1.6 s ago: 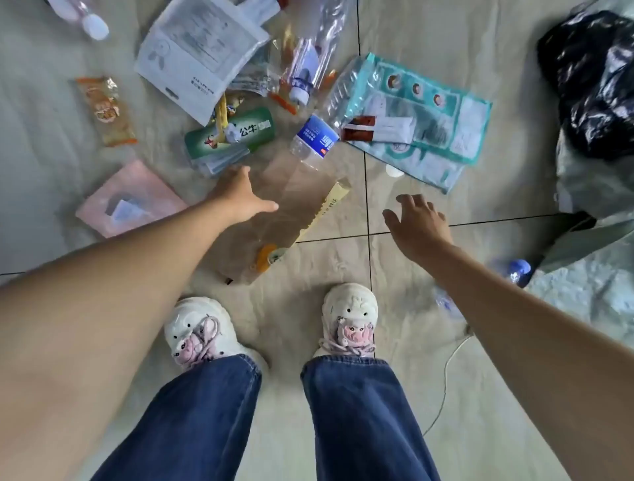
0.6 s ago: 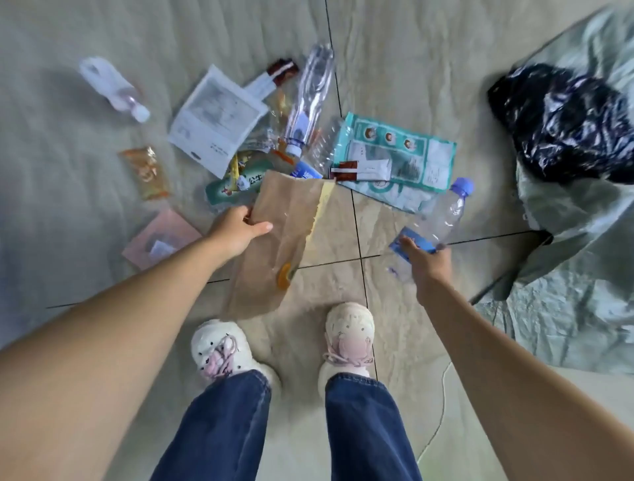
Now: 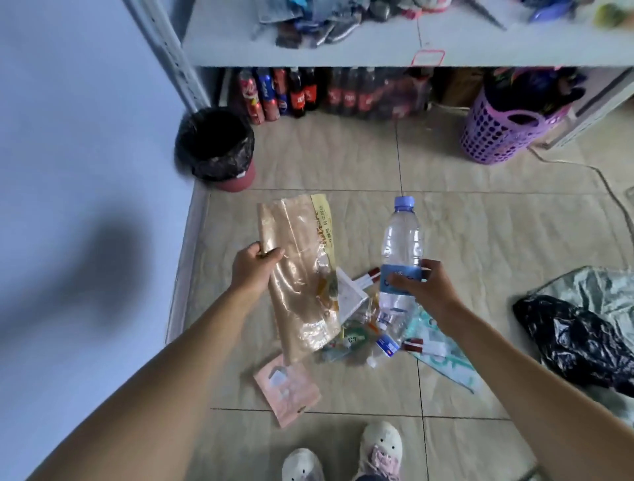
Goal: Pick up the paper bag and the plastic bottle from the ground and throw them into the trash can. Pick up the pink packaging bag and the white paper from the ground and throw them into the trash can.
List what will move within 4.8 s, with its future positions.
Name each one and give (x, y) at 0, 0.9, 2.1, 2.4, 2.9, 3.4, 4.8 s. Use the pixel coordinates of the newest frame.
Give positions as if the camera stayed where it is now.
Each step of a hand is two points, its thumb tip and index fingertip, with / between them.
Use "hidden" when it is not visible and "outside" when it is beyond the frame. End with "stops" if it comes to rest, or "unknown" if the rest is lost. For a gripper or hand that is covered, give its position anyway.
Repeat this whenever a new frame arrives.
brown paper bag: (300, 273) (174, 70) (211, 131) stops
water bottle with blue cap: (400, 266) (237, 123) (229, 141) (229, 141) hidden hidden hidden
pink packaging bag: (287, 388) (287, 388) (287, 388) (287, 388) (287, 388) (287, 388) (280, 357)
green card package: (347, 340) (347, 340) (347, 340) (347, 340) (347, 340) (347, 340) (344, 359)
left hand: (284, 248)/(268, 261) (154, 73)/(151, 73) (224, 124)/(217, 131) (265, 161)/(256, 159) (274, 290)/(263, 287) (267, 381)/(258, 377) (272, 360)/(265, 362)
right hand: (388, 281)/(403, 274) (225, 109)/(244, 124) (266, 125)/(264, 125) (325, 165)/(327, 155) (341, 286)/(348, 270) (331, 377)/(331, 351) (325, 348)/(343, 337)

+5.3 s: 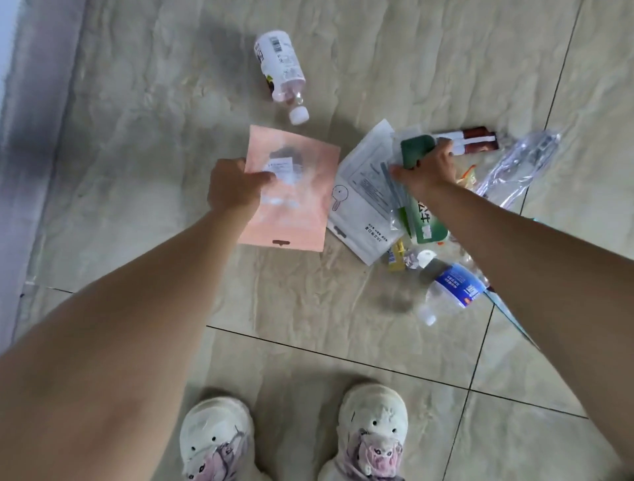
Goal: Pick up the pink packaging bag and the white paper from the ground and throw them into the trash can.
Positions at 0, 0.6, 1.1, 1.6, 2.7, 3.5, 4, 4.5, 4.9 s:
pink packaging bag: (289, 188) (288, 219) (203, 58) hidden outside outside outside stops
green card package: (423, 190) (406, 215) (463, 55) hidden hidden outside hidden hidden hidden
white paper packet: (367, 193) (364, 200) outside hidden hidden outside outside stops
left hand: (277, 177)/(263, 179) (278, 207)/(262, 204) outside unknown
right hand: (387, 167)/(434, 145) (384, 187)/(419, 179) outside unknown

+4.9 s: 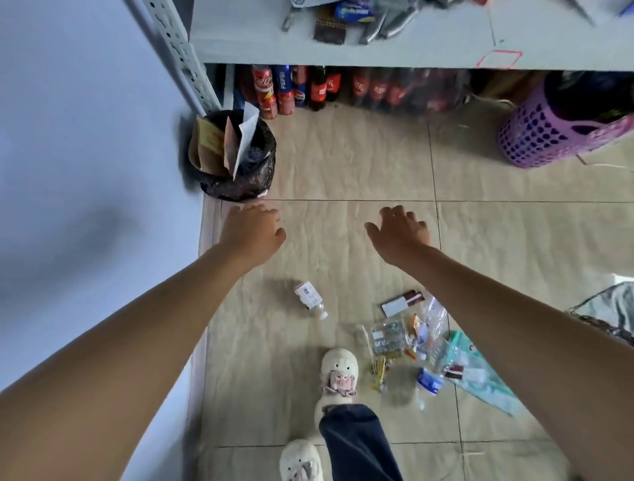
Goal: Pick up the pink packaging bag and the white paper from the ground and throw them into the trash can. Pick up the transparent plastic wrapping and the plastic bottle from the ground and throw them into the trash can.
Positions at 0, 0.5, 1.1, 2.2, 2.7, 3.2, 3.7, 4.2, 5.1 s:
transparent plastic wrapping: (386, 337) (386, 337) (386, 337) (381, 349) (393, 355) (391, 356) (360, 334) (282, 265) (203, 156)
small yellow wrapper: (379, 372) (379, 372) (379, 372) (379, 372) (395, 383) (394, 385) (370, 370) (300, 323) (216, 195)
white-capped bottle with blue label: (433, 374) (433, 374) (433, 374) (440, 375) (435, 319) (420, 323) (444, 329) (394, 278) (294, 148)
clear bottle with pale label: (432, 323) (432, 323) (432, 323) (432, 323) (432, 323) (437, 326) (463, 337) (419, 288) (300, 174)
left hand: (281, 225)/(276, 214) (344, 371)/(338, 354) (389, 389)/(380, 375) (380, 349)/(370, 346) (392, 358)/(380, 359) (391, 360)/(386, 363) (365, 342)/(357, 347) (287, 282)/(276, 285) (197, 151)/(196, 161)
right hand: (370, 222)/(384, 215) (434, 361)/(439, 343) (471, 417)/(472, 392) (448, 393)/(452, 370) (430, 328)/(434, 328) (420, 328)/(422, 329) (449, 336)/(444, 341) (402, 290)/(386, 288) (287, 130)/(285, 160)

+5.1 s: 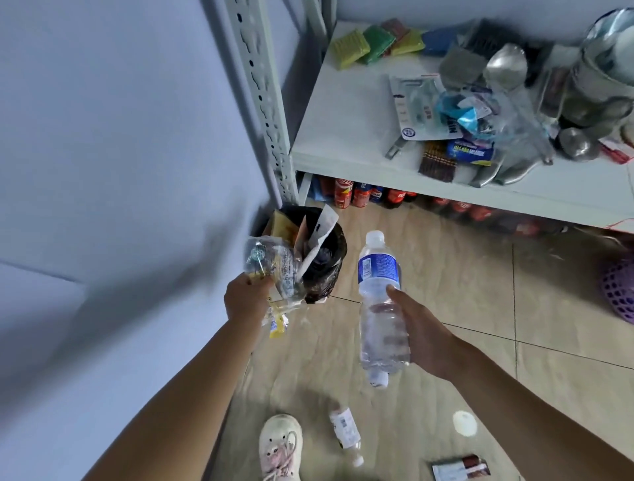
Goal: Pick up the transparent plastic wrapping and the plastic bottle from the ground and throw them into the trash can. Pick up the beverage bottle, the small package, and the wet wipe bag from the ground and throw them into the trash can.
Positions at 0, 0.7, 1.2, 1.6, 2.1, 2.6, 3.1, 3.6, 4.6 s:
transparent plastic wrapping: (274, 270) (282, 233) (277, 226) (274, 215) (268, 221) (268, 221) (268, 221) (268, 221) hidden
small yellow wrapper: (277, 321) (274, 269) (266, 263) hidden hidden hidden (266, 269) (266, 269) hidden
white-capped bottle with blue label: (380, 298) (314, 240) (342, 275) (326, 264) (319, 264) stops
clear bottle with pale label: (381, 332) (301, 266) (296, 256) stops
left hand: (271, 275)/(267, 284) (279, 223)/(269, 234) (263, 231)/(263, 239) (266, 229)/(267, 217) (274, 227)/(277, 217) (277, 253)/(281, 247) (319, 297)/(314, 280) (355, 415)/(350, 388) (348, 434)/(354, 415)
right hand: (383, 291)/(368, 312) (313, 222)/(302, 242) (327, 256)/(335, 279) (310, 240)/(321, 259) (322, 247)/(336, 252) (327, 270)/(336, 261) (403, 305)/(403, 284) (436, 424)/(441, 397) outside/(450, 452)

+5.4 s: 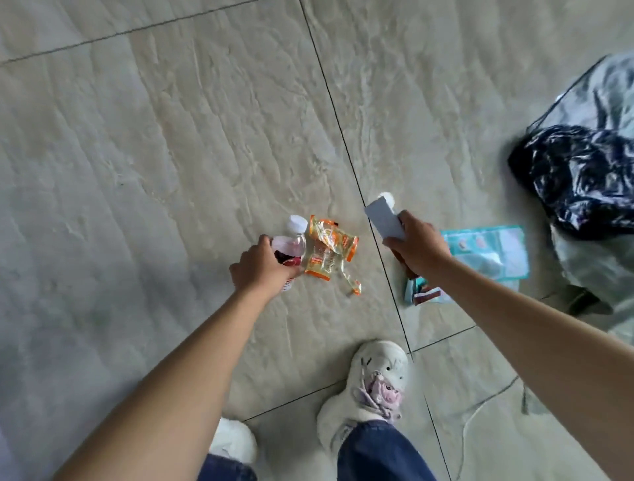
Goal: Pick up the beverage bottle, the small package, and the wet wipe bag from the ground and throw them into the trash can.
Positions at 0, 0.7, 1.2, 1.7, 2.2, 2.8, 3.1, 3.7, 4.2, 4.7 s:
small fruit beverage bottle: (288, 250) (349, 238) (330, 247) (285, 240) (45, 154) hidden hidden outside outside outside
brown and white sachet: (391, 228) (433, 259) (416, 265) (412, 242) (302, 172) hidden hidden outside outside outside
brown and white sachet: (429, 295) (429, 295) (411, 294) (378, 256) (233, 197) hidden hidden outside outside outside
torn orange and clear wrapper: (330, 249) (340, 241) (332, 250) (288, 243) (90, 164) hidden hidden outside outside hidden
teal wet wipe bag: (475, 258) (475, 258) (441, 281) (399, 266) (295, 232) outside outside outside outside outside
left hand: (308, 264)/(275, 248) (369, 243)/(329, 233) (353, 251)/(317, 243) (303, 243)/(289, 242) (78, 150)/(80, 155) unknown
right hand: (385, 239)/(395, 230) (438, 270)/(440, 248) (417, 268)/(427, 253) (398, 244)/(411, 234) (281, 175)/(297, 170) unknown

